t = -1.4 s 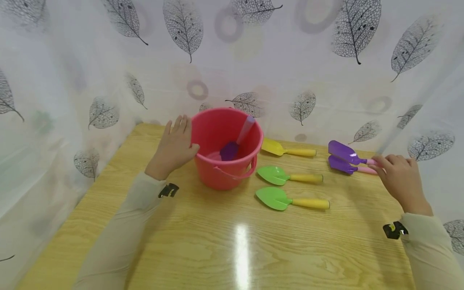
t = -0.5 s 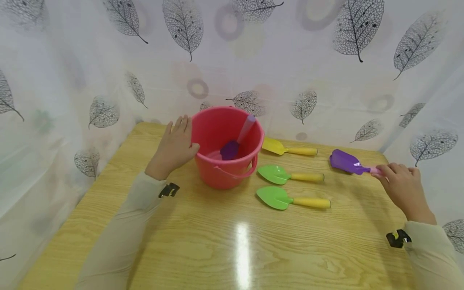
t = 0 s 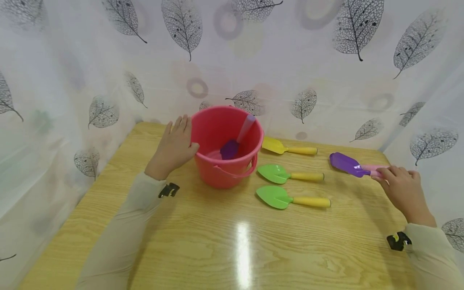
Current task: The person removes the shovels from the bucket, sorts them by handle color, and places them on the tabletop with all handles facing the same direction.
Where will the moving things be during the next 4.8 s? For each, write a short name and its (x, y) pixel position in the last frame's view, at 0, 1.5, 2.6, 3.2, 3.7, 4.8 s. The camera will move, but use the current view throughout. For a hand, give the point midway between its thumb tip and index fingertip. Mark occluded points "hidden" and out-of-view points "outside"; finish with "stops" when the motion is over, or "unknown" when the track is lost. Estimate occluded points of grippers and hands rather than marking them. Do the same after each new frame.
purple shovel with pink handle: (359, 171) (361, 180) (359, 183) (354, 185) stops
right hand: (378, 175) (375, 186) (376, 189) (374, 189) (374, 188) (370, 189)

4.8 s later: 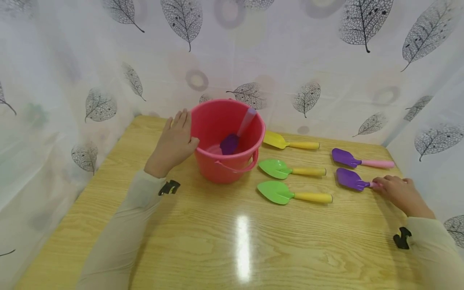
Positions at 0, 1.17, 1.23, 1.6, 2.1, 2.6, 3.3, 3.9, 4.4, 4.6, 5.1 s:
right hand: (373, 186) (379, 185) (380, 184) (381, 178) (371, 168) (352, 154) (319, 139) (305, 133) (293, 130) (289, 129) (278, 127)

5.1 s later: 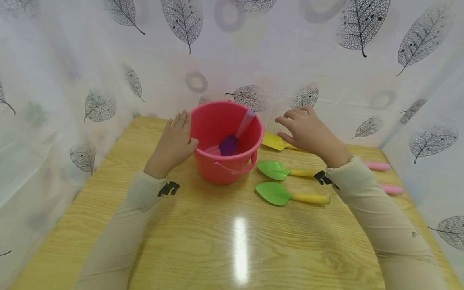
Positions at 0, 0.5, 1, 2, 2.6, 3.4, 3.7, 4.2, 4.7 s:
right hand: (277, 129) (269, 130) (260, 128) (241, 131) (239, 138) (237, 136) stops

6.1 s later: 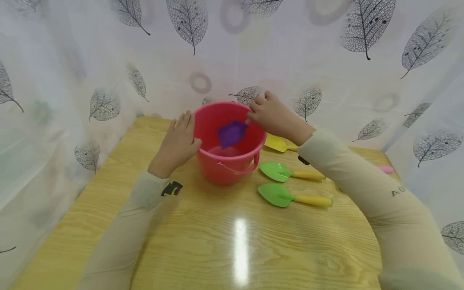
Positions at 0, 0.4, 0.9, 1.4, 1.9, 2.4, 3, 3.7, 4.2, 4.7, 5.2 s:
square purple shovel with pink handle: (243, 126) (242, 125) (242, 125) (248, 125) (258, 122) (274, 127) (297, 133) (323, 145) (339, 151) (354, 160) (362, 172)
right hand: (250, 121) (253, 118) (255, 117) (264, 119) (273, 120) (288, 126) (311, 134) (338, 145) (352, 153) (364, 162) (373, 174)

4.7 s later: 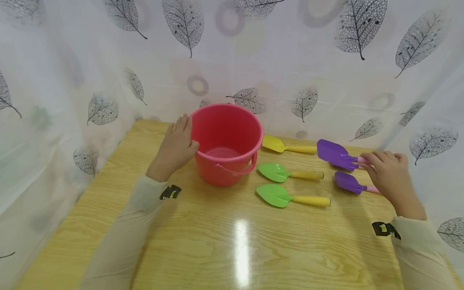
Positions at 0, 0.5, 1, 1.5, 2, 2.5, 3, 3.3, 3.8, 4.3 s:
square purple shovel with pink handle: (350, 159) (359, 171) (362, 183) (363, 191) (364, 198) (367, 205) (369, 210) (370, 211) (370, 211) hidden
right hand: (360, 161) (370, 173) (373, 185) (371, 193) (372, 198) (377, 207) (378, 212) stops

